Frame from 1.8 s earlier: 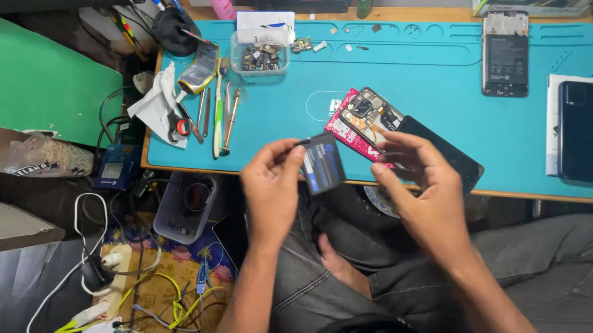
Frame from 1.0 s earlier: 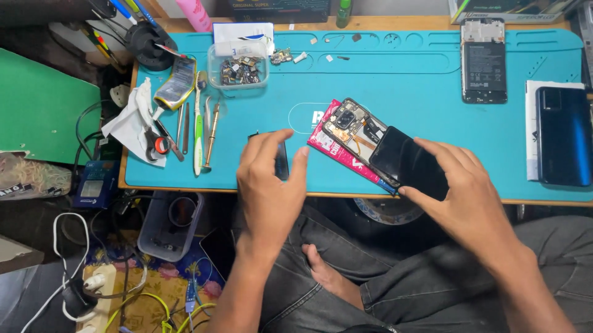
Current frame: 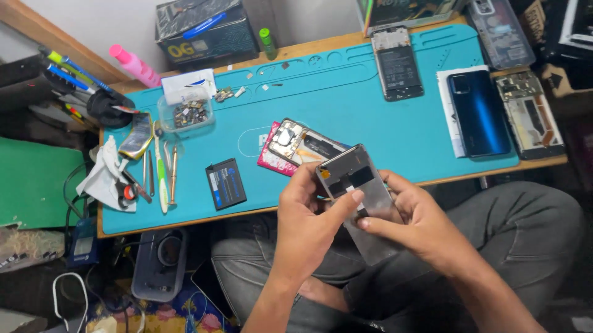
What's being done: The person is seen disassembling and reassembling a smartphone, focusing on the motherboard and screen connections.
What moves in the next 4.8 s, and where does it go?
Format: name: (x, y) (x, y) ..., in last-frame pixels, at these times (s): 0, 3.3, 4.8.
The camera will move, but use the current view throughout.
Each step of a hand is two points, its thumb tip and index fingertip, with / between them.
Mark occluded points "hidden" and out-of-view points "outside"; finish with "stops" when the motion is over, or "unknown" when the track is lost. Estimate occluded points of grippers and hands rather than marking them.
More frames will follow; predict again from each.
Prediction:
pink LCD box: (283, 159) (283, 159) (304, 178)
opened smartphone with exposed motherboard: (310, 148) (310, 148) (381, 144)
left hand: (356, 199)/(342, 171) (423, 211)/(423, 206) (327, 199)/(273, 167)
right hand: (366, 228)/(353, 177) outside (386, 161)/(371, 129)

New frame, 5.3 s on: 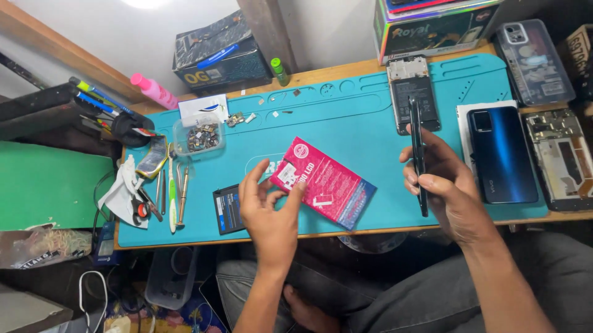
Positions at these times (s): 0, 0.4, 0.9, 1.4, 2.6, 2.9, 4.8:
pink LCD box: (322, 183) (302, 179) (274, 224) (297, 235) (471, 274) (421, 288) outside
opened smartphone with exposed motherboard: (418, 157) (406, 159) (361, 182) (355, 185) (375, 176) stops
left hand: (302, 187)/(270, 161) (283, 181)/(271, 165) (248, 216)/(254, 207) (279, 219)/(280, 206) outside/(405, 226) outside/(404, 286) unknown
right hand: (421, 181)/(410, 130) (399, 191)/(420, 133) (358, 210)/(374, 161) (352, 210)/(369, 164) (405, 267)/(488, 242) (399, 290)/(433, 244) (566, 270)/outside

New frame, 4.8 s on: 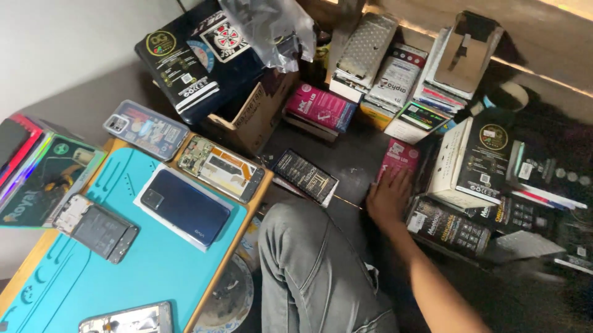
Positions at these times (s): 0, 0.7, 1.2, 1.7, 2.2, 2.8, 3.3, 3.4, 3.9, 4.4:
pink LCD box: (397, 166) (395, 164) (331, 226) hidden hidden hidden hidden hidden hidden hidden
opened smartphone with exposed motherboard: (126, 323) (126, 323) (126, 323) outside outside outside outside outside outside outside
right hand: (373, 184)/(391, 167) (370, 181)/(392, 162) (251, 273)/(241, 238) outside outside outside/(126, 321) outside/(128, 324) outside/(128, 324) outside/(132, 323) outside/(135, 332)

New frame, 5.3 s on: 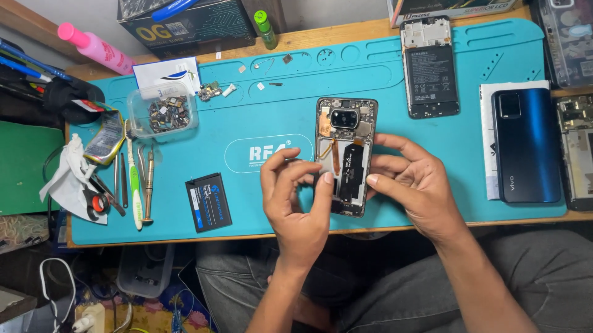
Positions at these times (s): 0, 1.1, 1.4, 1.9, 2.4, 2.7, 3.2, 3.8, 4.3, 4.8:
opened smartphone with exposed motherboard: (344, 156) (353, 150) (352, 151) (357, 144) (367, 137) (365, 137) (377, 170) (403, 170) (446, 180) (416, 293)
left hand: (329, 172)/(322, 167) (298, 169)/(302, 152) (300, 170)/(304, 156) (307, 183)/(311, 153) (334, 190)/(333, 155) (339, 192)/(334, 154) (351, 212)/(349, 187) (373, 210)/(380, 189) (405, 229)/(414, 201) outside/(389, 310)
right hand: (371, 181)/(371, 137) (384, 170)/(381, 128) (382, 171)/(380, 128) (386, 166)/(384, 124) (397, 158)/(389, 111) (398, 157)/(389, 111) (417, 164)/(383, 156) (442, 158)/(399, 155) (500, 167)/(440, 139) (460, 283)/(403, 250)

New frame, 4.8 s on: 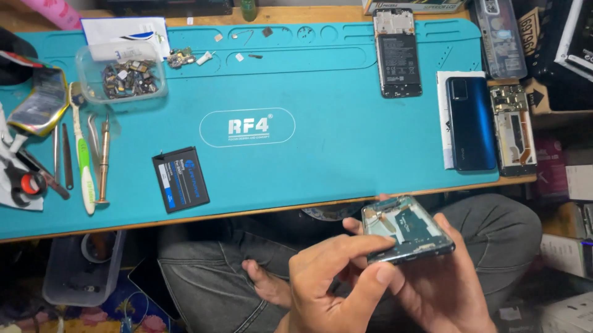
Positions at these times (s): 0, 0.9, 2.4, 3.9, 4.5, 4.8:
opened smartphone with exposed motherboard: (404, 229) (357, 260) (393, 261) (354, 146) (337, 160) (336, 161)
left hand: (384, 270)/(386, 243) (333, 289)/(343, 270) (312, 280)/(311, 282) (364, 198)/(373, 190) (356, 169)/(355, 148) (358, 169)/(344, 148)
right hand: (438, 216)/(382, 200) (382, 254)/(354, 233) (442, 264)/(376, 215) (385, 132)/(335, 120) (372, 152)/(340, 152) (374, 152)/(339, 142)

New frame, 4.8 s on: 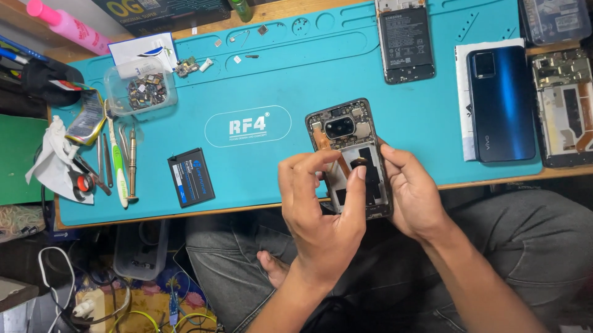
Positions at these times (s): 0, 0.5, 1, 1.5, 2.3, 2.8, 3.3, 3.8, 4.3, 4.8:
opened smartphone with exposed motherboard: (349, 160) (351, 158) (355, 159) (358, 161) (359, 171) (358, 171) (372, 157) (404, 140) (392, 156) (372, 169)
left hand: (357, 174)/(337, 154) (354, 179)/(311, 146) (347, 172)/(323, 142) (348, 179)/(329, 146) (323, 168)/(327, 158) (325, 163)/(329, 156) (318, 164)/(333, 145) (276, 153)/(325, 131) (353, 194)/(336, 144) (346, 192)/(341, 159)
right hand: (391, 151)/(355, 140) (381, 176)/(352, 123) (365, 158)/(349, 131) (366, 161)/(353, 129) (349, 191)/(377, 109) (350, 188)/(378, 111) (359, 174)/(382, 123) (379, 155)/(392, 130) (379, 170)/(391, 111) (363, 182)/(370, 124)

